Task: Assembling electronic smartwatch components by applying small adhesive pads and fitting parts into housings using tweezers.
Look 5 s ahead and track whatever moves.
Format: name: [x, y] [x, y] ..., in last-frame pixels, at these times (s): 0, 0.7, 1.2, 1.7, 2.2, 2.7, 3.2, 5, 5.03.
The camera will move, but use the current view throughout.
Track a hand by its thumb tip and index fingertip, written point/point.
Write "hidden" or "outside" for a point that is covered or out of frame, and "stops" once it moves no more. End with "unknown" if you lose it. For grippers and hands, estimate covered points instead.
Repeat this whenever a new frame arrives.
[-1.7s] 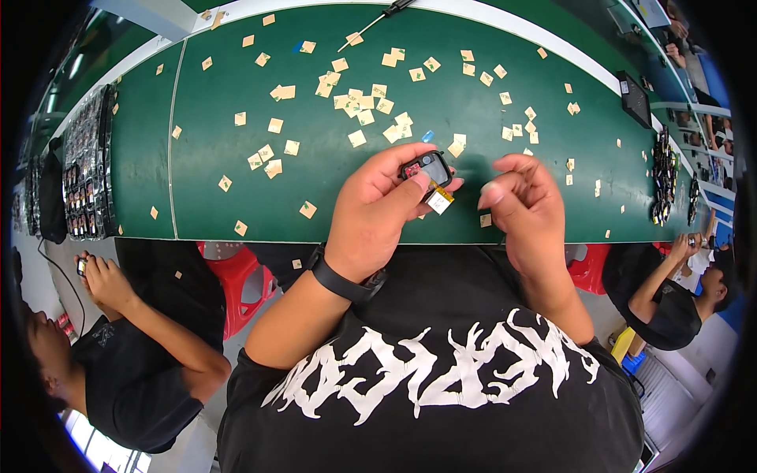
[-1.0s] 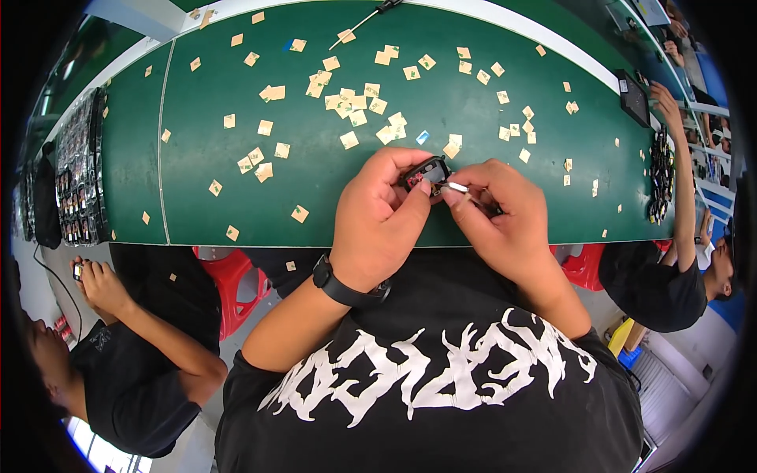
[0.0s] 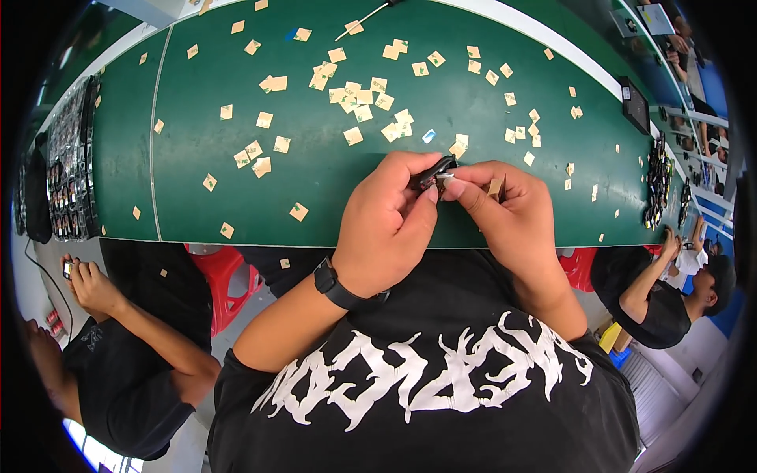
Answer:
black smartwatch housing with attached battery: [434, 174] [436, 179] [429, 174] [425, 172] [430, 186] [454, 199] [243, 167] [262, 175] [260, 176]
metal tweezers: [498, 189] [490, 159] [481, 170] [469, 170] [473, 174] [505, 188] hidden hidden hidden
left hand: [428, 192]/[435, 163] [429, 196]/[440, 164] [422, 184]/[431, 151] [421, 186]/[426, 152] [430, 195]/[434, 164] [438, 222]/[458, 171] [236, 167]/[229, 148] [266, 173]/[262, 157] [265, 172]/[262, 157]
right hand: [454, 184]/[449, 179] [443, 183]/[463, 162] [448, 179]/[449, 158] [441, 171]/[440, 157] [445, 187]/[447, 174] [478, 201]/[475, 173] [564, 205]/[561, 188] [654, 151]/[654, 155] [654, 150]/[654, 155]

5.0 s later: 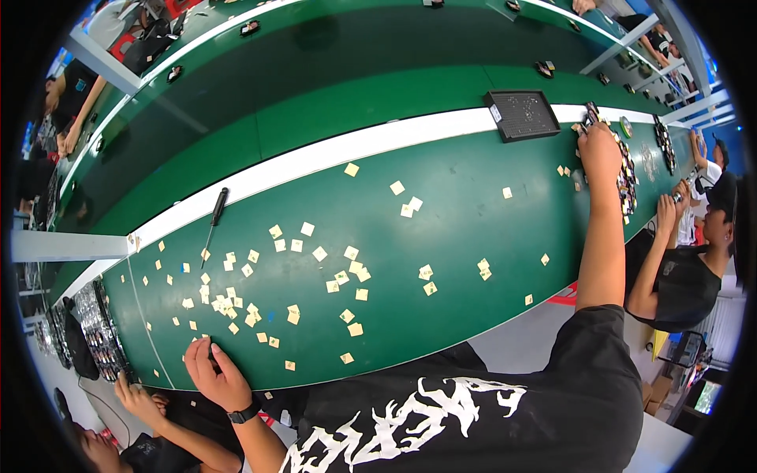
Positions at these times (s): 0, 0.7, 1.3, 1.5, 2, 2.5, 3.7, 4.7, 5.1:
black smartwatch housing with attached battery: hidden [437, 264] [316, 319] [318, 317] [310, 315] [311, 314] [320, 319] [318, 316] [324, 320]
metal tweezers: hidden [480, 325] hidden hidden hidden [364, 347] [350, 311] [355, 306] [357, 292]
left hand: [211, 349]/[207, 340] [310, 338]/[319, 312] [320, 329]/[316, 301] [320, 327]/[315, 299] [312, 322]/[306, 294] [311, 323]/[303, 294] [320, 325]/[322, 305] [321, 325]/[314, 308] [323, 330]/[322, 311]
right hand: [586, 132]/[590, 137] [458, 284]/[458, 287] [398, 324]/[369, 343] [389, 340]/[391, 375] [376, 352]/[365, 343] [337, 333]/[344, 331] [331, 316]/[328, 300] [328, 316]/[331, 316] [332, 312]/[348, 306]

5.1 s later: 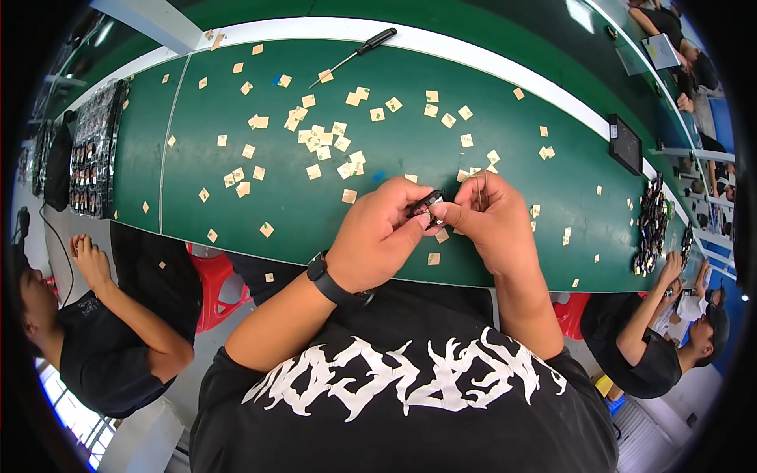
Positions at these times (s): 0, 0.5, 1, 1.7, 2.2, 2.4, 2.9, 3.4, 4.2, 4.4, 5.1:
black smartwatch housing with attached battery: [427, 209] [422, 202] [421, 197] [418, 199] [418, 191] [420, 193] [311, 172] [146, 180] [156, 182] stops
black smartwatch housing with attached battery: hidden hidden hidden hidden hidden hidden hidden hidden hidden [650, 180] [465, 219]
metal tweezers: [480, 196] [480, 206] [471, 222] [457, 244] hidden hidden hidden [642, 181] [662, 184] [650, 190] [535, 243]
left hand: [424, 219]/[431, 198] [418, 205]/[428, 188] [419, 210]/[427, 183] [408, 206]/[417, 181] [406, 202]/[416, 166] [402, 207]/[417, 168] [295, 174]/[293, 144] [138, 173]/[137, 168] [229, 161]/[234, 149] [367, 177]/[379, 170] [466, 223]/[469, 194]
right hand: [440, 205]/[460, 205] [445, 212]/[450, 204] [449, 232]/[436, 195] [442, 238]/[435, 198] [507, 240]/[496, 282] [529, 242]/[510, 287] [505, 289]/[504, 287] [641, 186]/[647, 187] [660, 184]/[660, 186] [657, 193]/[658, 187] [518, 255]/[524, 234]

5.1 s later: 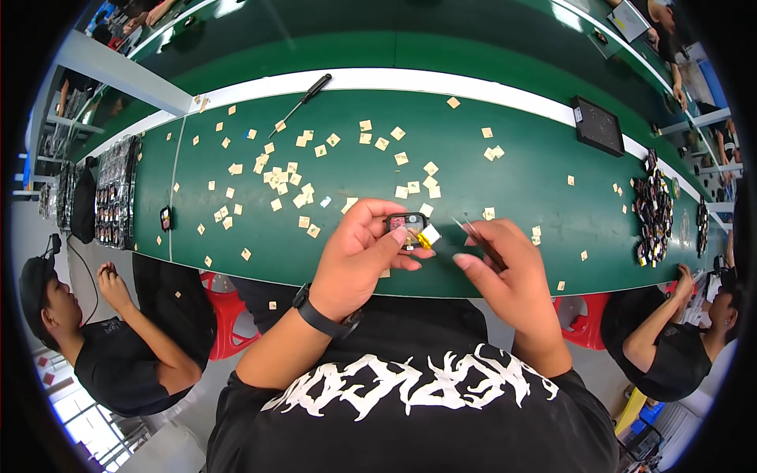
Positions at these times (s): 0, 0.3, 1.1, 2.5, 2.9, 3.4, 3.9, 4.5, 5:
black smartwatch housing with attached battery: [407, 229] [396, 222] [382, 223] stops
metal tweezers: [484, 245] [443, 248] [428, 234] [440, 226] [440, 229] [446, 222] [438, 227] [447, 221] [439, 230]
left hand: [405, 233]/[411, 206] [398, 232]/[398, 202] [382, 228]/[388, 209] [388, 229]/[386, 214] [385, 227]/[391, 215] [383, 222]/[388, 206] [381, 225]/[387, 208] [386, 224]/[388, 209] [389, 230]/[390, 214]
right hand: [467, 259]/[469, 237] [443, 252]/[440, 246] [415, 249]/[424, 247] [407, 232]/[413, 231] [406, 233]/[410, 230] [409, 225]/[411, 222] [403, 227]/[404, 223] [414, 228]/[417, 227] [404, 229]/[405, 222]

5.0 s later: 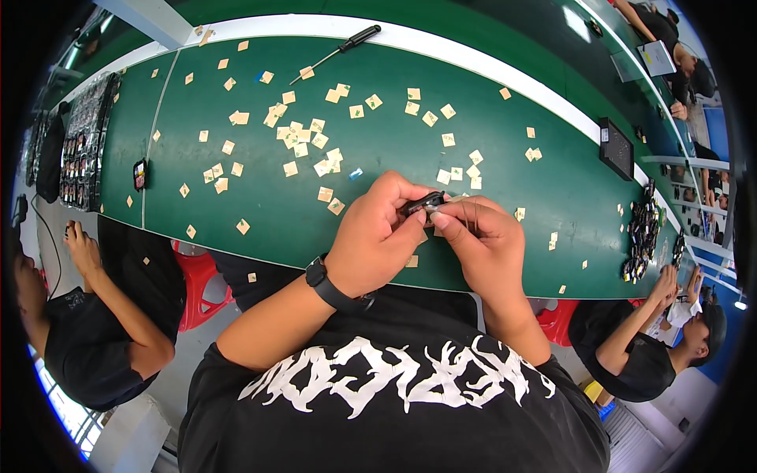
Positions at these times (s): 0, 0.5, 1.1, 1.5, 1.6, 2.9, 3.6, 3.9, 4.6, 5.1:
black smartwatch housing with attached battery: [423, 206] [424, 212] [414, 227] [352, 233] [342, 233] [219, 181] [174, 141] [170, 148] stops
metal tweezers: [475, 225] [482, 200] [472, 217] [416, 221] [406, 219] hidden hidden hidden hidden hidden
left hand: [418, 215]/[423, 198] [418, 221]/[424, 203] [414, 237]/[425, 207] [352, 250]/[369, 222] [346, 247]/[362, 223] [202, 180]/[211, 172] [181, 140]/[166, 137] [245, 139]/[231, 126] [314, 174]/[315, 161] [334, 193]/[332, 181]
right hand: [438, 218]/[439, 210] [436, 209]/[459, 209] [439, 219]/[434, 211] [374, 228]/[381, 231] [366, 226]/[374, 230] [537, 217]/[541, 217] [635, 209]/[641, 216] [638, 213]/[638, 221] stops

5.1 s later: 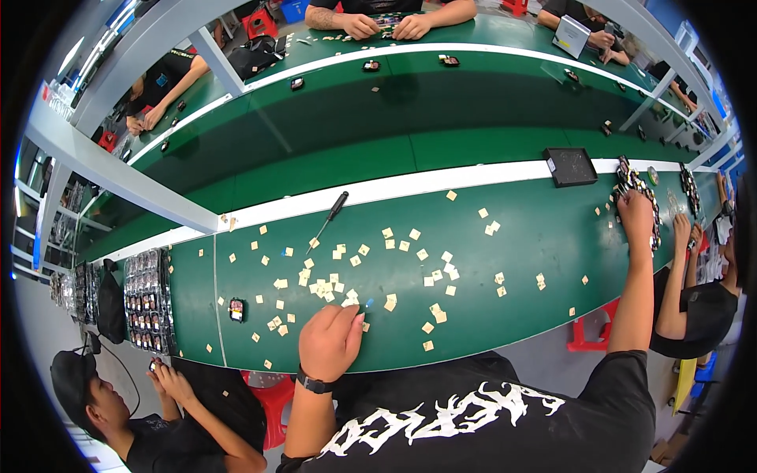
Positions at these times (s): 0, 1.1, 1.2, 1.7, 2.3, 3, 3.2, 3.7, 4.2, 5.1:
black smartwatch housing with attached battery: [622, 194] [405, 326] [400, 318] [384, 304] [402, 317] [391, 312] [398, 313] [391, 316] stops
metal tweezers: hidden [431, 336] [451, 316] [423, 319] [456, 316] [423, 313] [423, 314] [420, 315] [426, 318] [426, 327]
left hand: [359, 317]/[354, 310] [396, 319]/[405, 306] [391, 318]/[396, 298] [387, 312]/[381, 292] [396, 325]/[401, 293] [393, 324]/[389, 290] [395, 324]/[393, 291] [391, 324]/[394, 292] [389, 323]/[393, 292] [387, 324]/[397, 298]
right hand: [623, 201]/[627, 203] [435, 340]/[429, 331] [435, 325]/[434, 311] [415, 325]/[411, 321] [433, 317]/[449, 322] [424, 321]/[423, 311] [423, 318]/[425, 313] [416, 318]/[421, 317] [418, 323]/[423, 322] [408, 331]/[410, 324]

